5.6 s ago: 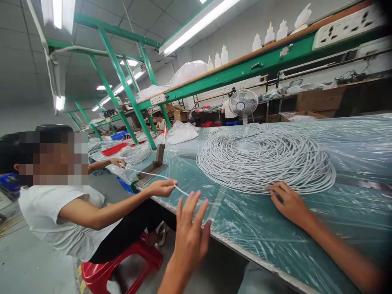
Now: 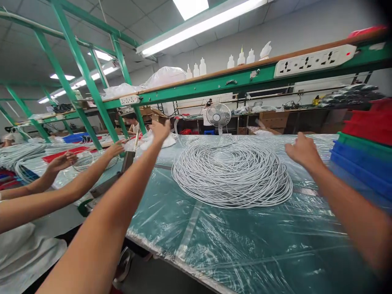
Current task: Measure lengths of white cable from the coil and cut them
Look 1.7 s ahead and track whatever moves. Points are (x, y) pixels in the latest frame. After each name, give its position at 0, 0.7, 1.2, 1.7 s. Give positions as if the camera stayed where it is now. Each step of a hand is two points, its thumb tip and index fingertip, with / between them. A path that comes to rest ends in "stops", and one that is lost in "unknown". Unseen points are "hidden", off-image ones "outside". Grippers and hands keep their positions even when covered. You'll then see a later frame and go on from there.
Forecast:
white cable length: hidden hidden (128, 206) (214, 215)
left hand: (172, 123)/(166, 121) (129, 235)/(125, 211) (189, 284)/(190, 267) (381, 257)/(378, 252)
right hand: (284, 137)/(292, 131) (248, 210)/(241, 203) (253, 206)/(244, 200) (254, 207)/(244, 198)

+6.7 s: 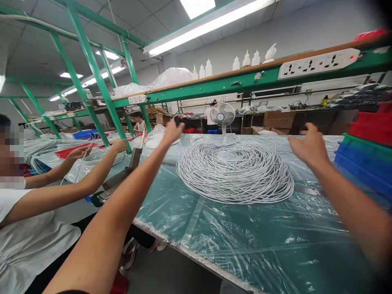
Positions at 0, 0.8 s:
right hand: (286, 134)/(300, 127) (250, 203)/(243, 197)

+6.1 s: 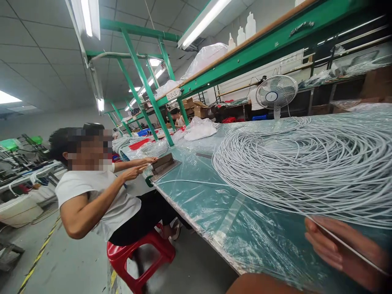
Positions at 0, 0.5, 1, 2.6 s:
white cable length: hidden (264, 254) outside hidden

